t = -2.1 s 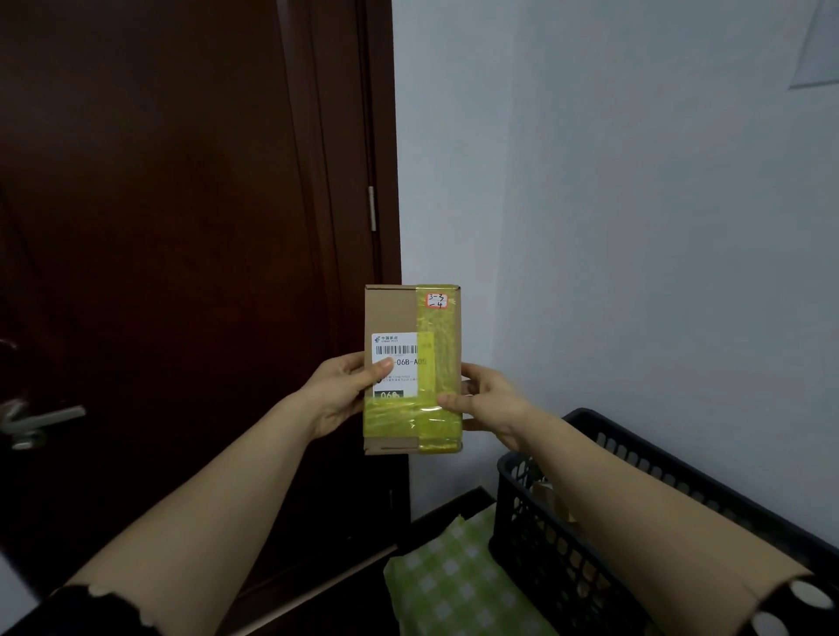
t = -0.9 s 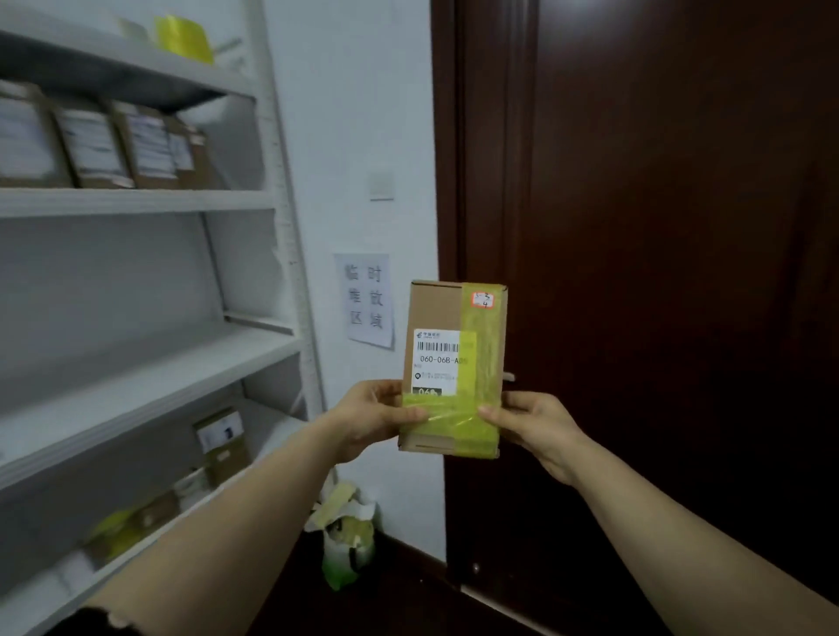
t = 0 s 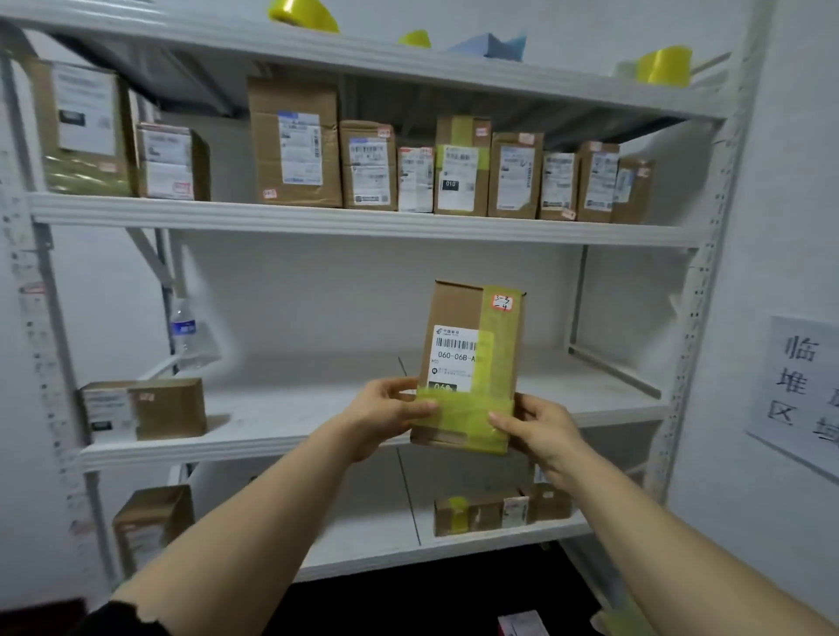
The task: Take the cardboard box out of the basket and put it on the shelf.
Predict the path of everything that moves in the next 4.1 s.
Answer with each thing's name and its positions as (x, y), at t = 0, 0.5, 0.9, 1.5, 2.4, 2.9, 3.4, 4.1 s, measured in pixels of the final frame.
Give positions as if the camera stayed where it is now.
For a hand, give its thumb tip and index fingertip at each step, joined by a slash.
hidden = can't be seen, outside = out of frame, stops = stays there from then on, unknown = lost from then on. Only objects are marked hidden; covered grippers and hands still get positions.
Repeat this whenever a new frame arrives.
cardboard box with yellow tape: (469, 366) (413, 392) (398, 490) (388, 593) (361, 572) (352, 523) (346, 530) (348, 536)
left hand: (436, 412)/(428, 388) (400, 441)/(395, 421) (394, 513)/(386, 482) (380, 603)/(362, 585) (335, 570)/(331, 548) (272, 515)/(278, 486) (308, 529)/(305, 519) (324, 560)/(327, 554)
right hand: (488, 418)/(491, 399) (447, 436)/(452, 412) (431, 539)/(442, 504) outside/(421, 600) (368, 535)/(373, 504) (347, 503)/(358, 477) (342, 506)/(352, 483) (345, 551)/(354, 539)

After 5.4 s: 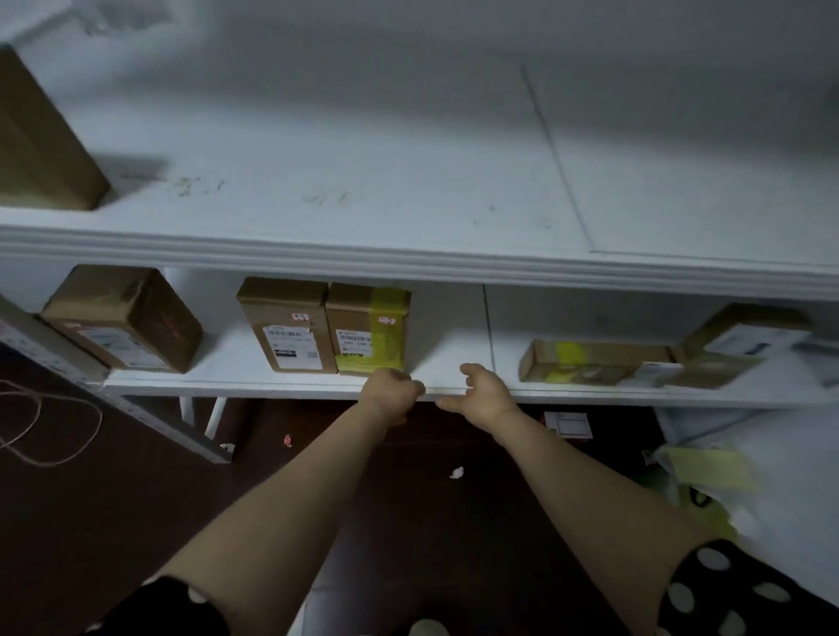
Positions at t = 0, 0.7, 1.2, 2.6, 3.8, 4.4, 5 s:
left hand: (420, 388)/(419, 389) outside unknown
right hand: (435, 403)/(461, 367) outside unknown

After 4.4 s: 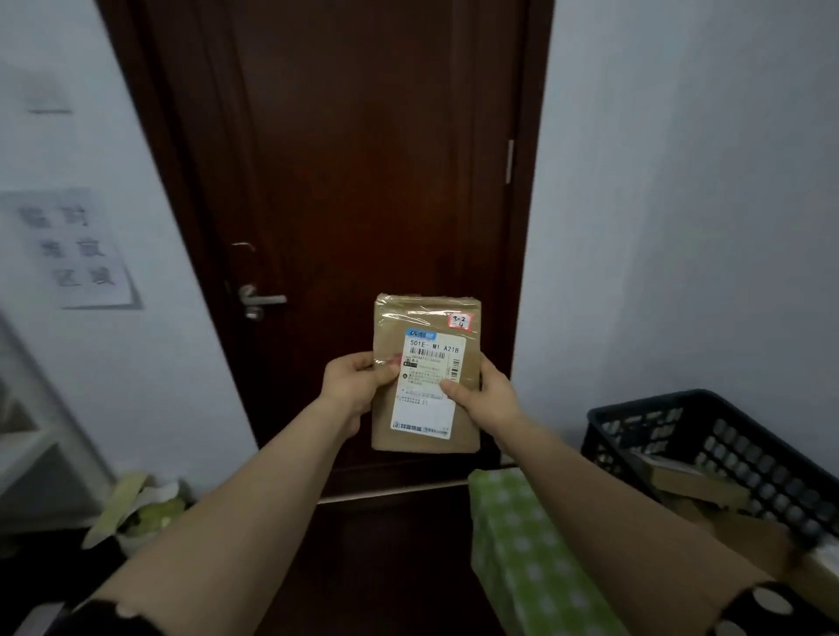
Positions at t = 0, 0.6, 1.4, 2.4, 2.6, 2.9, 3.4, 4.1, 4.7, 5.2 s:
large clear-taped box with blue and white label: (426, 374) (106, 407) outside outside outside hidden hidden hidden hidden hidden
left hand: (404, 365)/(398, 360) (87, 412)/(79, 399) outside outside outside unknown
right hand: (441, 384)/(454, 356) (157, 406)/(176, 359) outside outside outside unknown

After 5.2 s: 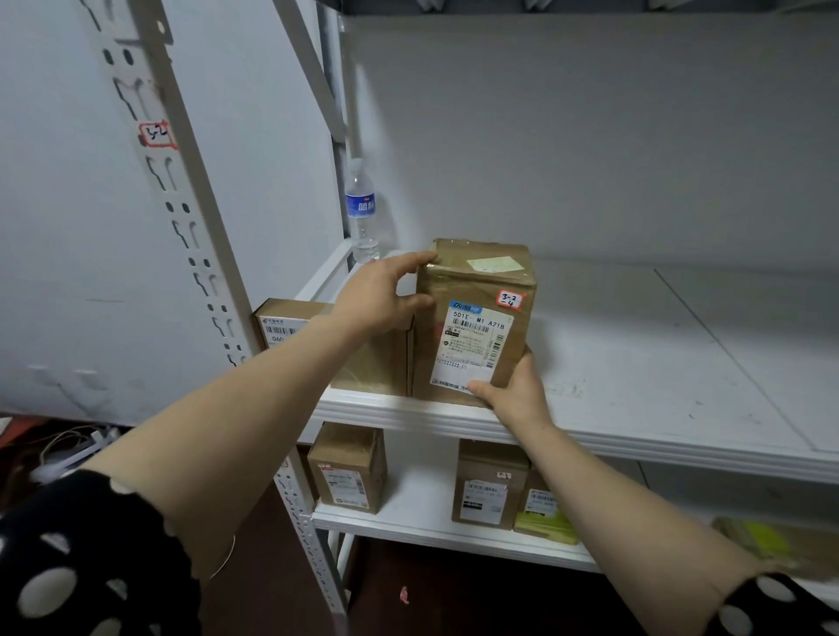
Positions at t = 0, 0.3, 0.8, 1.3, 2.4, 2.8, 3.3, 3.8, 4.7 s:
left hand: (431, 293)/(432, 245) (450, 297)/(441, 233) (609, 515)/(611, 429) unknown
right hand: (472, 385)/(506, 346) (472, 400)/(514, 363) (620, 497)/(699, 478) unknown

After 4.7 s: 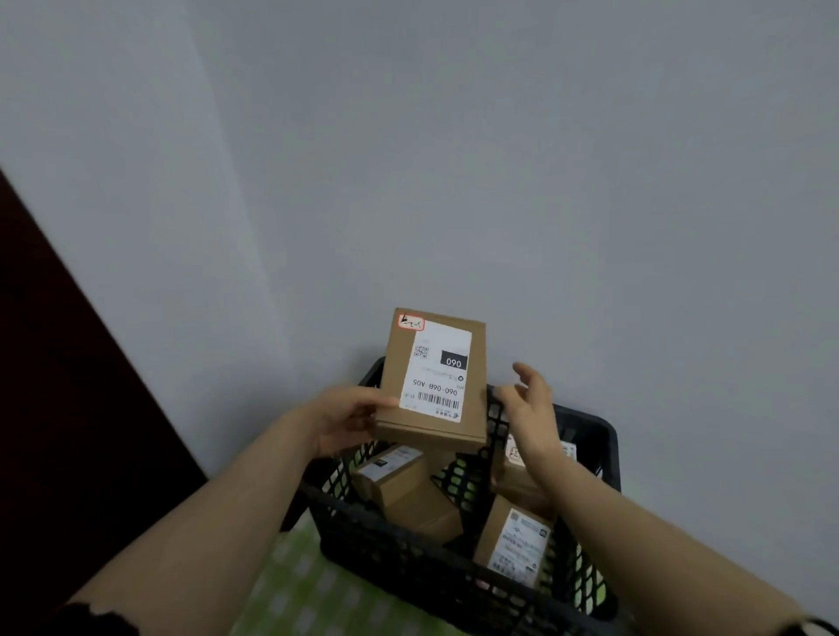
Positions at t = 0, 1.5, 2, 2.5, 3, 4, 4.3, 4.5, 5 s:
flat brown box with 060 label: (434, 379) (366, 335) (329, 351) outside hidden hidden hidden hidden hidden
left hand: (402, 411)/(401, 405) (355, 379)/(353, 369) (312, 397)/(310, 384) outside unknown
right hand: (493, 387)/(513, 359) (437, 367)/(440, 352) (401, 388)/(393, 370) (109, 591)/(116, 542) unknown

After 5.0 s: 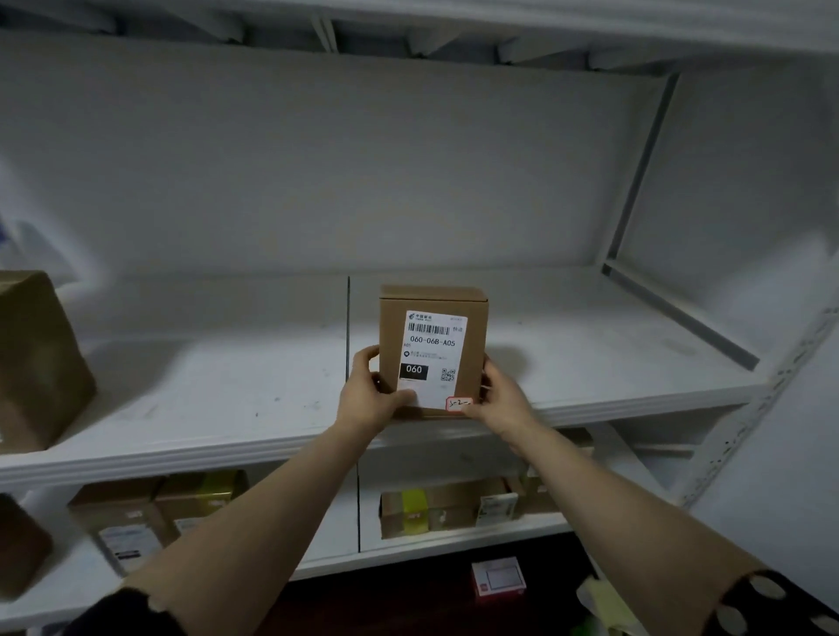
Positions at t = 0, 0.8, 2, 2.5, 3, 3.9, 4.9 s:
flat brown box with 060 label: (433, 353) (453, 342) (463, 460) hidden hidden hidden hidden
left hand: (415, 398)/(383, 352) (430, 392)/(409, 369) outside unknown
right hand: (458, 411)/(468, 354) (470, 396)/(471, 368) outside unknown

